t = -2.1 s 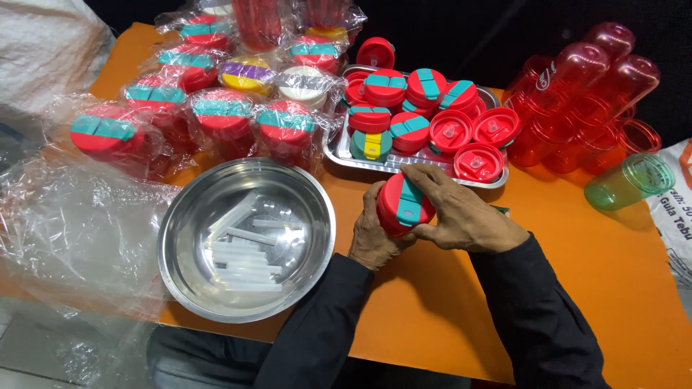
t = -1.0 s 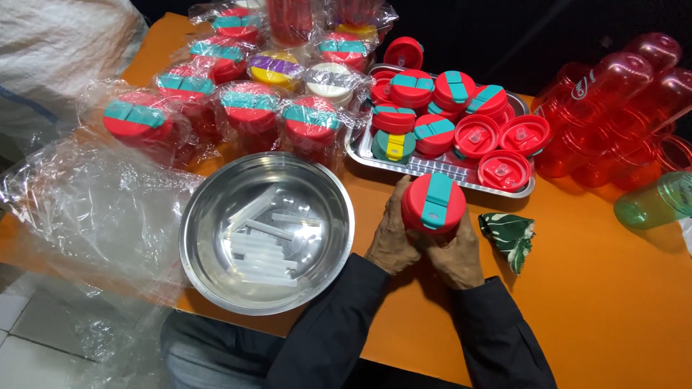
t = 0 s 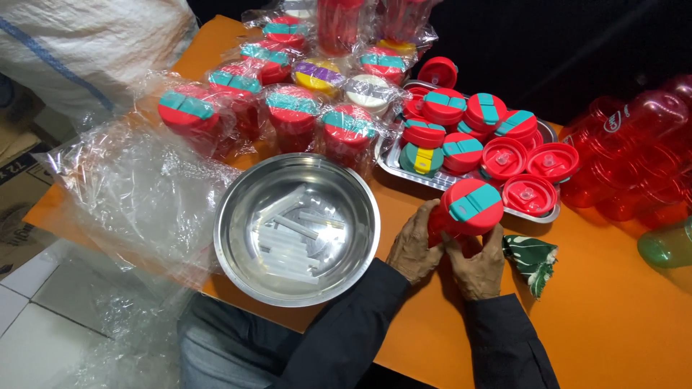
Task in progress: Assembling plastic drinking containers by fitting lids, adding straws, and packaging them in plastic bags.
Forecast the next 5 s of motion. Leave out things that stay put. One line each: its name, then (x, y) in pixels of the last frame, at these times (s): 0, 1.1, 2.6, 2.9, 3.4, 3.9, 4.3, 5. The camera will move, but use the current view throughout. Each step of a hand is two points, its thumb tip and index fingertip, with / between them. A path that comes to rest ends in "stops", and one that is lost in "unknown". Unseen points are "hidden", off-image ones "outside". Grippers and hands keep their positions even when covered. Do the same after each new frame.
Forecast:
clear plastic bag: hidden hidden hidden (157, 195) (279, 169) (317, 262) (322, 241) (359, 237)
left hand: (443, 233)/(437, 194) (376, 357)/(386, 344) (137, 244)/(141, 239) (151, 231)/(112, 218) (142, 232)/(137, 218) (244, 200)/(232, 185) (246, 195)/(237, 198) (277, 218)/(277, 216)
right hand: (442, 234)/(483, 213) (399, 276)/(404, 271) (188, 227)/(205, 167) (228, 195)/(219, 194) (339, 173)/(335, 171) (385, 236)/(374, 235) (405, 259)/(399, 258) (442, 268)/(436, 273)

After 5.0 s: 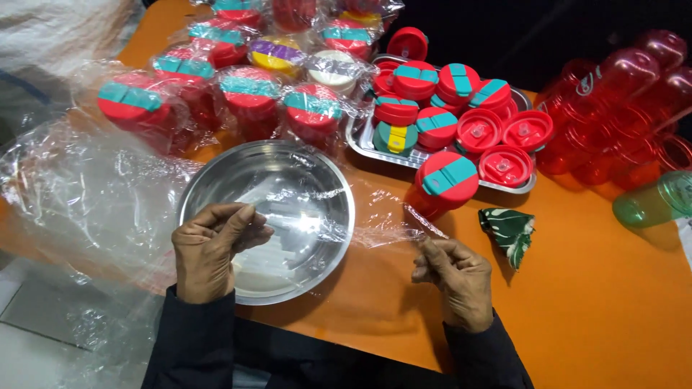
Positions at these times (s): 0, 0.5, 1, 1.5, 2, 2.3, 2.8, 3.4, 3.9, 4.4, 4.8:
red tumbler with red and teal lid: (442, 186) (442, 186) (442, 186) (442, 186) (442, 186) (442, 186) (442, 186) (442, 186) (442, 186) (434, 187) (462, 189)
clear plastic bag: (341, 221) (368, 267) (427, 317) (428, 310) (416, 300) (413, 302) (415, 307) (433, 301) (419, 299) (422, 291) (407, 289)
left hand: (251, 209)/(252, 207) (292, 236)/(256, 190) (469, 388)/(455, 320) (394, 299)/(399, 288) (383, 292)/(372, 252) (395, 274)/(389, 251) (412, 285)/(426, 253) (393, 294)/(417, 291) (391, 306)/(398, 308) (395, 281)/(380, 287) (392, 266)/(376, 274)
right hand: (427, 245)/(423, 250) (468, 254)/(467, 274) (502, 279)/(497, 286) (488, 273)/(482, 263) (457, 265)/(458, 264) (442, 272)/(444, 268) (447, 280)/(445, 265) (456, 259)/(446, 264) (450, 243)/(450, 252) (437, 215)/(429, 145) (452, 206)/(480, 158)

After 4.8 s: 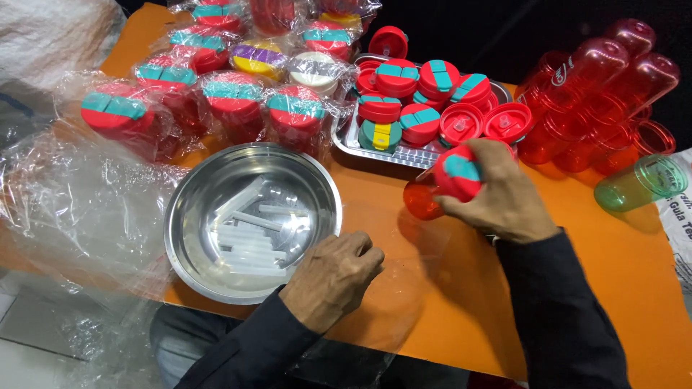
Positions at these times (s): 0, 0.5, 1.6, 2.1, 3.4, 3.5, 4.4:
red tumbler with red and teal lid: (446, 183) (446, 197) (416, 211) (413, 209) (416, 190) (415, 192) (408, 225)
clear plastic bag: (395, 281) (414, 284) (409, 264) (405, 244) (409, 211) (408, 208) (407, 222)
left hand: (379, 260)/(364, 268) (429, 264)/(406, 241) (445, 249)/(367, 164) (430, 244)/(359, 184) (418, 262)/(378, 157) (426, 248)/(382, 159) (418, 235)/(370, 174)
right hand: (436, 199)/(461, 152) (438, 218)/(461, 143) (403, 250)/(421, 164) (400, 253)/(410, 158) (401, 220)/(419, 139) (397, 226)/(413, 138) (431, 203)/(428, 202)

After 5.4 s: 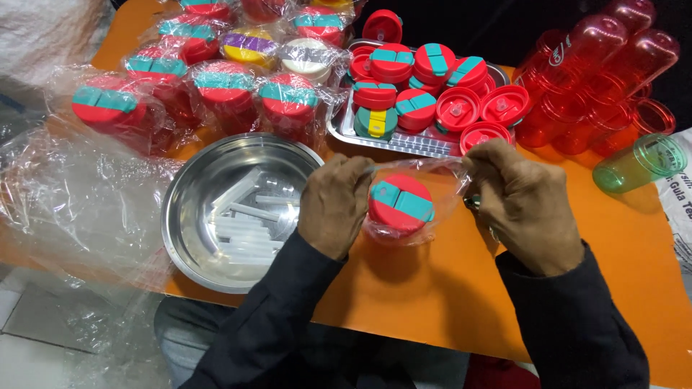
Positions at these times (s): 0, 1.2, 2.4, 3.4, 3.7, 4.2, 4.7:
clear plastic bag: (409, 199) (389, 208) (402, 202) (409, 210) (406, 202) (407, 201) (412, 198)
left hand: (367, 173)/(370, 172) (355, 172)/(356, 155) (377, 173)/(376, 166) (355, 217)/(352, 213) (364, 222)/(389, 161) (380, 228)/(397, 151) (359, 222)/(391, 163)
right hand: (475, 167)/(465, 166) (386, 217)/(411, 213) (398, 244)/(402, 197) (484, 217)/(489, 226) (451, 252)/(433, 217) (403, 214)/(468, 158) (496, 157)/(498, 139)

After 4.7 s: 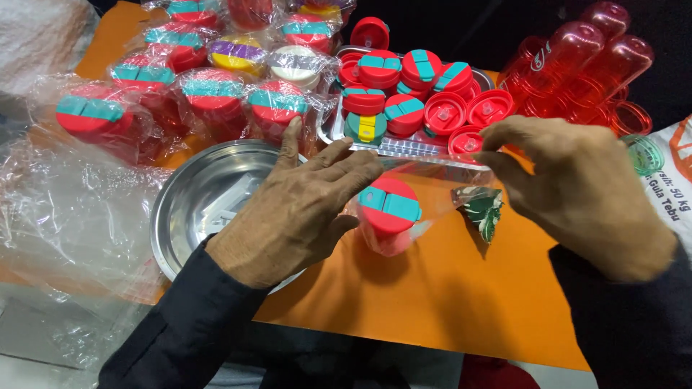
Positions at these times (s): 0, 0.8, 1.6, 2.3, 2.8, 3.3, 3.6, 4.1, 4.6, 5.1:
clear plastic bag: (407, 200) (404, 202) (412, 194) (397, 198) (385, 203) (388, 224) (394, 224) (399, 221) (399, 217) (393, 216)
left hand: (355, 226)/(385, 166) (348, 200)/(337, 211) (352, 247)/(329, 144) (383, 226)/(381, 173) (372, 205)/(374, 198) (341, 221)/(372, 201) (400, 224)/(363, 222) (379, 244)/(386, 193) (380, 243)/(385, 183) (384, 244)/(387, 184)
right hand: (485, 158)/(487, 140) (495, 183)/(478, 184) (538, 251)/(556, 131) (407, 248)/(428, 151) (405, 214)/(401, 199) (428, 226)/(414, 238) (430, 224)/(418, 240) (428, 224)/(414, 233) (419, 233)/(436, 216) (460, 241)/(464, 188)

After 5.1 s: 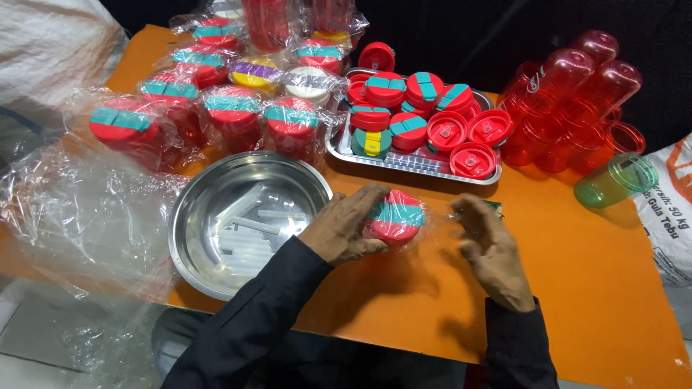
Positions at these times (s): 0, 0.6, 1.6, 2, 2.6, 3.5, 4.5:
red tumbler with red and teal lid: (394, 220) (393, 214) (389, 214) (387, 210) (395, 208) (380, 210) (384, 205)
clear plastic bag: (396, 221) (388, 216) (385, 215) (384, 211) (394, 211) (375, 215) (385, 207)
left hand: (387, 248)/(391, 192) (374, 247)/(364, 185) (360, 222)/(343, 214) (391, 222)/(363, 178) (400, 191)/(376, 176) (383, 149)/(382, 166) (384, 237)/(388, 170)
right hand: (460, 246)/(463, 197) (378, 238)/(390, 178) (374, 238)/(395, 180) (372, 230)/(405, 178) (366, 250)/(430, 193) (371, 221)/(375, 175) (379, 237)/(388, 169)

